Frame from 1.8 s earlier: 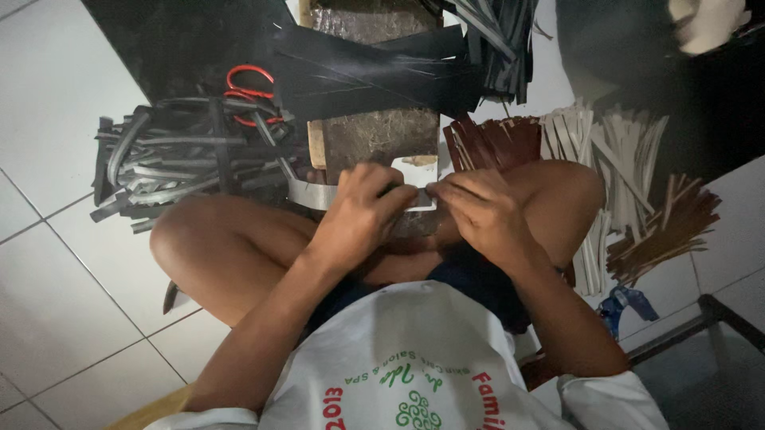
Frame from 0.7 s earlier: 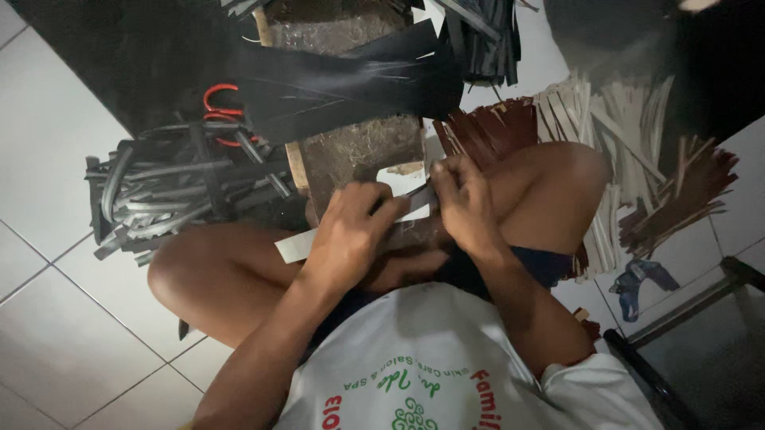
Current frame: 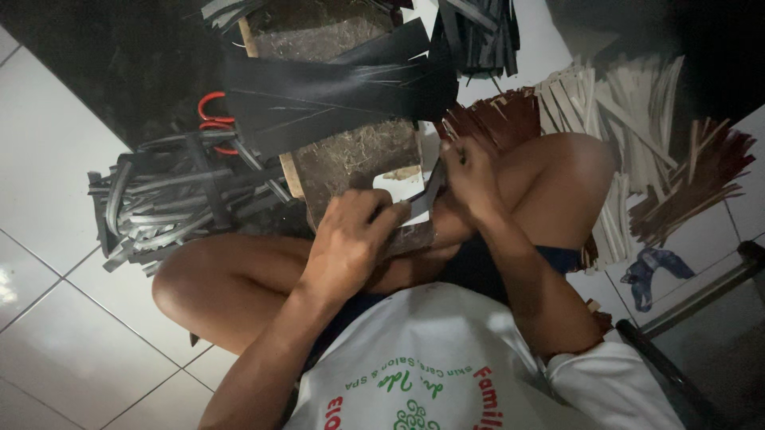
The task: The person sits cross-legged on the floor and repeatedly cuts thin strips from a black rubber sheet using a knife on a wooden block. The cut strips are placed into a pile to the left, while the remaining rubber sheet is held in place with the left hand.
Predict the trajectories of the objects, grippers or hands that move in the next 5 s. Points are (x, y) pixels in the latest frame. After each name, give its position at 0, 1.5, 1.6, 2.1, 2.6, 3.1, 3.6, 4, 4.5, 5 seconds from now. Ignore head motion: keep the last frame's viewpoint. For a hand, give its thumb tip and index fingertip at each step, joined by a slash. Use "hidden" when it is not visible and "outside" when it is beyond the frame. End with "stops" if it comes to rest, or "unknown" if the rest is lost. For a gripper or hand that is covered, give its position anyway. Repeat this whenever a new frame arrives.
black rubber strip with grey backing: (433, 189) (514, 144) (546, 202) (390, 217) (306, 236) (301, 235) (400, 206) (411, 200) (429, 186) (433, 174)
left hand: (386, 229)/(402, 205) (449, 240)/(446, 216) (461, 246)/(464, 217) (361, 244)/(379, 202) (395, 238)/(399, 211) (383, 242)/(398, 210) (397, 252)/(395, 212) (379, 233)/(395, 207) (384, 222)/(403, 198) (389, 223)/(410, 193)
right hand: (445, 144)/(445, 154) (684, 115)/(686, 96) (678, 280)/(694, 230) (436, 219)/(432, 198) (437, 211)/(423, 198) (441, 209)/(426, 193) (429, 176)/(427, 182) (434, 163)/(429, 175) (441, 150)/(439, 158) (440, 145)/(442, 150)

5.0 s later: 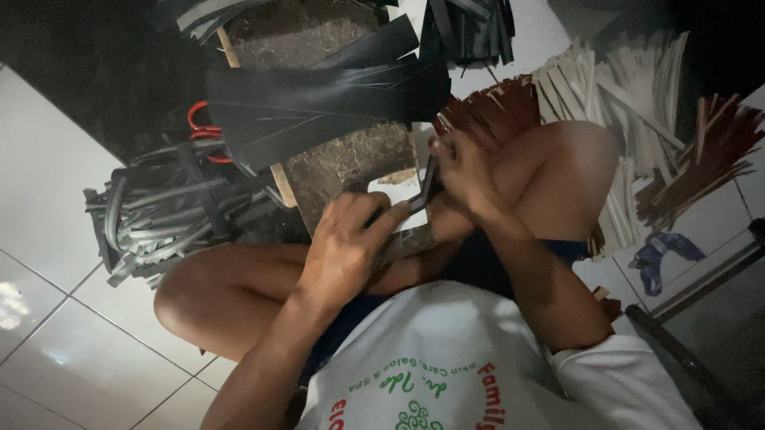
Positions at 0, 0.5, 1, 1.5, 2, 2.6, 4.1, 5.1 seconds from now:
black rubber strip with grey backing: (429, 177) (430, 164) (424, 156) (444, 167) (637, 86) hidden hidden hidden
black rubber strip with grey backing: hidden hidden hidden hidden hidden (360, 129) (292, 257) (402, 211)
left hand: (386, 234)/(405, 203) (392, 232)/(413, 204) (397, 230)/(418, 207) (440, 238)/(440, 212) (397, 216)/(392, 197) (321, 140)/(332, 95) (375, 264)/(388, 230) (381, 245)/(392, 216)
right hand: (436, 144)/(438, 148) (437, 141)/(435, 132) (427, 123)/(434, 114) (453, 101)/(459, 96) (693, 37)/(684, 35) (402, 143)/(407, 107) (429, 229)/(410, 221) (431, 170)/(429, 178)

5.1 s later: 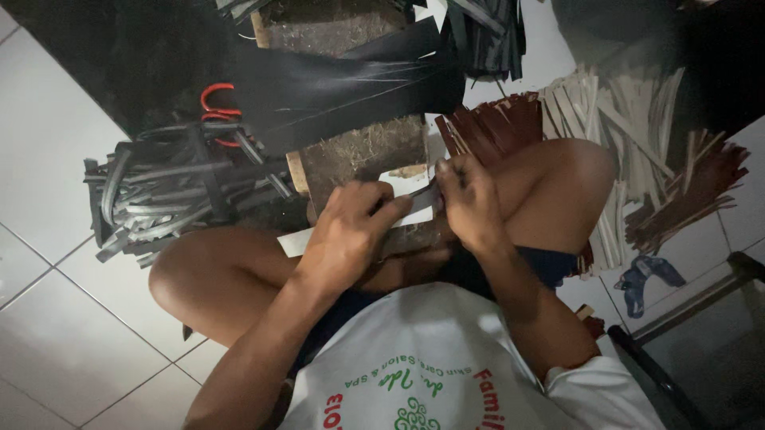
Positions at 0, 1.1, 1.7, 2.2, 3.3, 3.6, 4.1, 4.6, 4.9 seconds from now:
black rubber strip with grey backing: (412, 201) (437, 175) (434, 159) (526, 146) (375, 212) (371, 218) (410, 204) (414, 196) (424, 191)
left hand: (392, 229)/(406, 202) (390, 219)/(413, 196) (403, 224)/(431, 197) (453, 229)/(452, 204) (398, 229)/(402, 209) (398, 229)/(404, 212) (409, 246)/(412, 212) (392, 221)/(411, 200) (395, 215)/(414, 195)
right hand: (442, 166)/(439, 174) (443, 141)/(443, 150) (440, 125)/(449, 129) (661, 182)/(664, 173) (431, 214)/(421, 197) (440, 211)/(429, 200) (452, 186)/(443, 176) (438, 172)/(435, 179) (442, 161)/(439, 170)

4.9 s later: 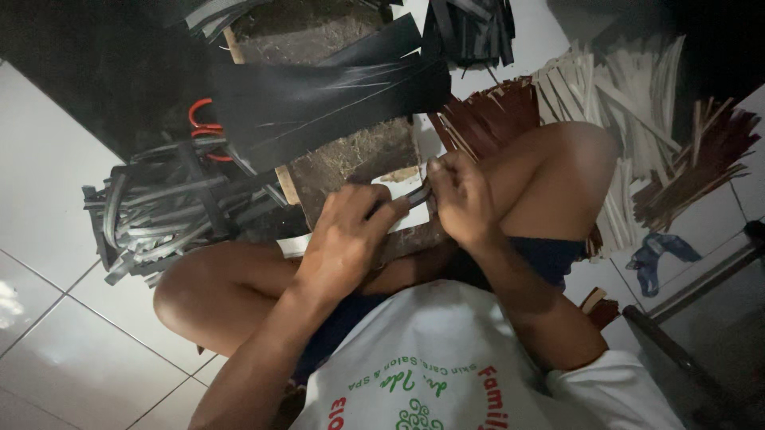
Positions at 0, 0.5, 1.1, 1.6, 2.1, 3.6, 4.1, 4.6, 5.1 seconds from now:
black rubber strip with grey backing: (416, 197) (428, 187) (434, 178) (433, 170) (433, 162) (592, 49) hidden hidden hidden
black rubber strip with grey backing: hidden hidden hidden hidden hidden hidden (350, 132) (345, 242) (301, 260)
left hand: (387, 226)/(404, 204) (392, 219)/(409, 200) (398, 215)/(414, 195) (399, 212)/(414, 195) (400, 213)/(414, 194) (350, 178)/(351, 156) (340, 169)/(324, 126) (337, 280)/(323, 266) (394, 249)/(396, 223)
right hand: (433, 163)/(431, 172) (441, 153)/(437, 158) (437, 141)/(434, 148) (437, 136)/(439, 141) (437, 127)/(437, 133) outside (406, 140)/(385, 106) (427, 236)/(407, 229) (432, 228)/(415, 209)

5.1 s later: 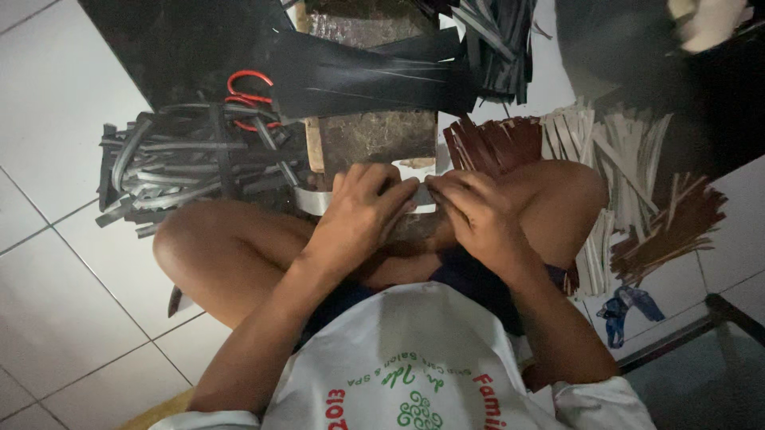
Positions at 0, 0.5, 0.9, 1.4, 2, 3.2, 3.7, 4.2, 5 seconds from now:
black rubber strip with grey backing: (323, 202) (322, 200) (332, 218) (425, 184) (445, 174) (486, 150) (441, 140) (326, 194) (338, 196)
left hand: (409, 208)/(416, 184) (409, 235)/(410, 188) (407, 208)/(423, 184) (399, 201)/(418, 179) (399, 200)/(420, 179) (434, 208)/(453, 185) (434, 164)/(443, 132) (410, 208)/(417, 174) (412, 205)/(430, 176)
right hand: (444, 200)/(433, 178) (453, 203)/(434, 185) (444, 171)/(440, 176) (452, 155)/(448, 163) (460, 145)/(459, 156) (555, 92)/(572, 93) (417, 326)/(422, 298) (434, 189)/(434, 172) (450, 170)/(445, 166)

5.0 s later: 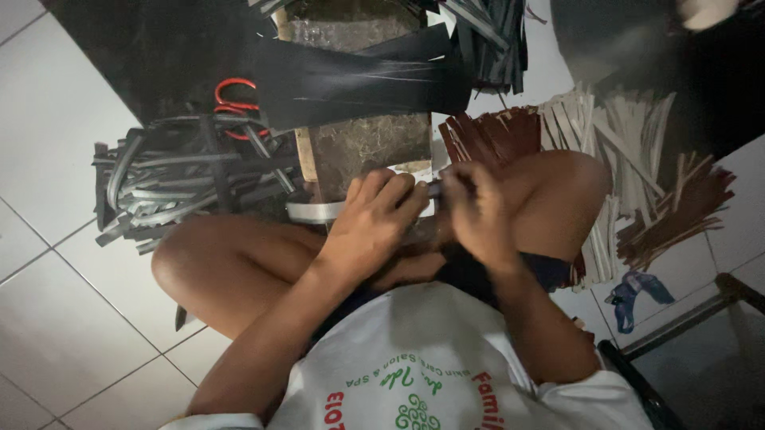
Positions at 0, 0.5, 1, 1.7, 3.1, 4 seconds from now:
black rubber strip with grey backing: (332, 211) (421, 188) (430, 185) (445, 173) (444, 155) hidden
left hand: (409, 217)/(426, 186) (399, 206)/(419, 181) (400, 204)/(420, 180) (412, 196)/(435, 174) (429, 207)/(454, 181) (357, 110)/(357, 83)
right hand: (446, 176)/(441, 171) (445, 167)/(443, 172) (450, 158)/(446, 166) (451, 148)/(450, 154) (445, 130)/(453, 137) (678, 43)/outside

